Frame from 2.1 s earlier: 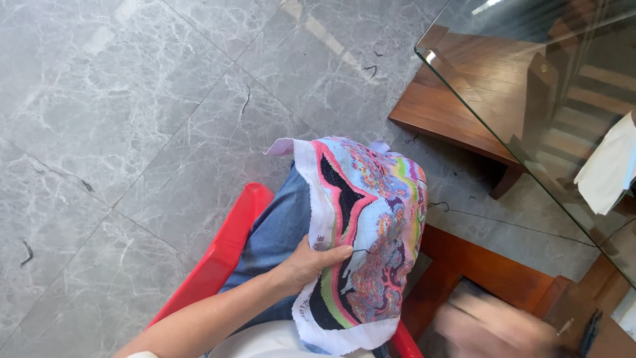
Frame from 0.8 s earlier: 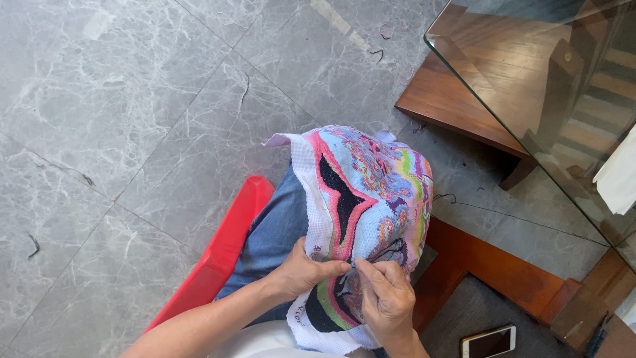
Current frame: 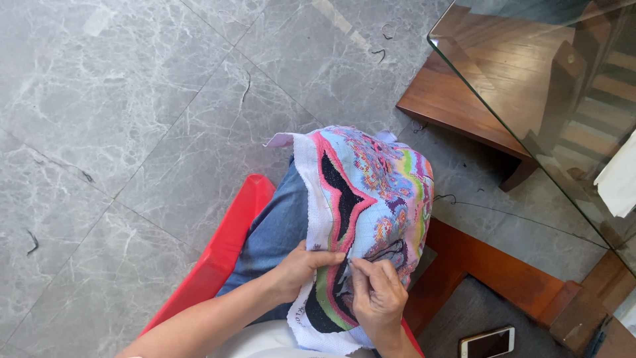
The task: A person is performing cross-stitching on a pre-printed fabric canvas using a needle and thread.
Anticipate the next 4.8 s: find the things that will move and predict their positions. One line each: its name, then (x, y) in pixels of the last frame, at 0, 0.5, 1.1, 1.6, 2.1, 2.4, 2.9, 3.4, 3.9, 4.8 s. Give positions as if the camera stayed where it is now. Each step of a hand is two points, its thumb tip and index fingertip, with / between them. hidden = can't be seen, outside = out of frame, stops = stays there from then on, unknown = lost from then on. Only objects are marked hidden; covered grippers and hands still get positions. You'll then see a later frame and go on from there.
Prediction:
needle with black thread: (349, 261) (347, 261) (354, 261) (386, 236) (428, 222) (365, 254) (353, 259) (353, 259) (354, 262) (356, 263)
left hand: (344, 257)/(349, 247) (343, 262)/(350, 250) (349, 268)/(354, 247) (349, 269)/(350, 245) (346, 264)/(346, 235) (347, 258)/(346, 237) (346, 260)/(351, 242) (347, 259)/(350, 243) (348, 261)/(349, 242) (363, 271)/(365, 249)
right hand: (354, 266)/(354, 259) (350, 266)/(351, 260) (355, 265)/(357, 256) (436, 208)/(429, 211) outside/(609, 187) (374, 257)/(368, 253) (364, 266)/(361, 252) (362, 264)/(359, 254) (357, 265)/(360, 261) (353, 268)/(361, 260)

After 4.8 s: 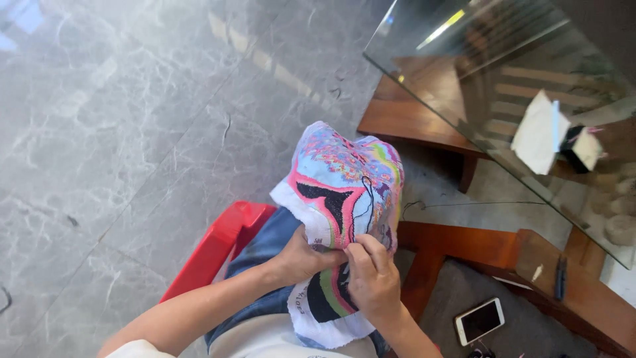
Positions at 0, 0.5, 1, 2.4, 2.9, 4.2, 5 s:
colorful printed cross-stitch canvas: (346, 224) (352, 219) (361, 232) (372, 228) stops
needle with black thread: (347, 250) (370, 260) (393, 271) (377, 275) (379, 275) (378, 272) (383, 274)
left hand: (352, 254)/(353, 237) (362, 255)/(365, 226) (361, 261)/(370, 234) (374, 279)/(373, 264) (376, 279)/(379, 259) (372, 271)/(381, 252) (380, 276)/(385, 248)

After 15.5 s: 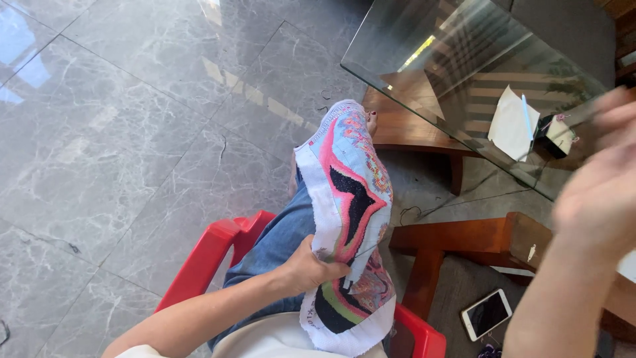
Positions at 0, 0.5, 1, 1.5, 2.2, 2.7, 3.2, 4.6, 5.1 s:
left hand: (351, 270)/(355, 245) (352, 256)/(355, 234) (351, 257)/(356, 234) (351, 257)/(356, 237) (349, 252)/(355, 234) (350, 254)/(353, 241) (353, 258)/(357, 243) (354, 269)/(358, 241) (353, 263)/(357, 237)

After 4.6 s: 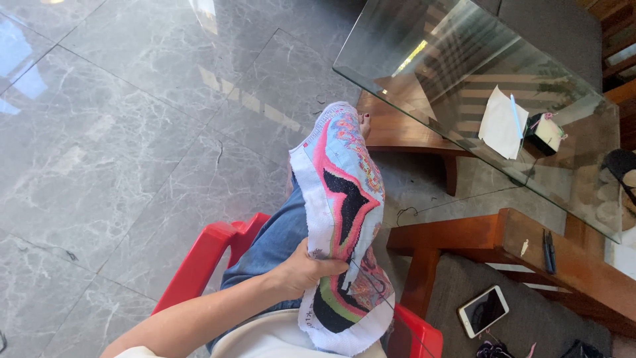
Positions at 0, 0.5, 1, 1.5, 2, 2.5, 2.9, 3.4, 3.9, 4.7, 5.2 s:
needle with black thread: hidden hidden (366, 289) (359, 271) (355, 271) (354, 269) (355, 267) (349, 265) (349, 266) (356, 268) (378, 247)
left hand: (349, 267)/(353, 240) (348, 260)/(351, 236) (349, 259)/(351, 236) (351, 275)/(348, 265) (350, 275)/(349, 265) (349, 272)/(335, 276) (349, 264)/(344, 266) (345, 263)/(352, 250) (345, 267)/(355, 252) (354, 278)/(354, 260) (350, 276)/(355, 263)

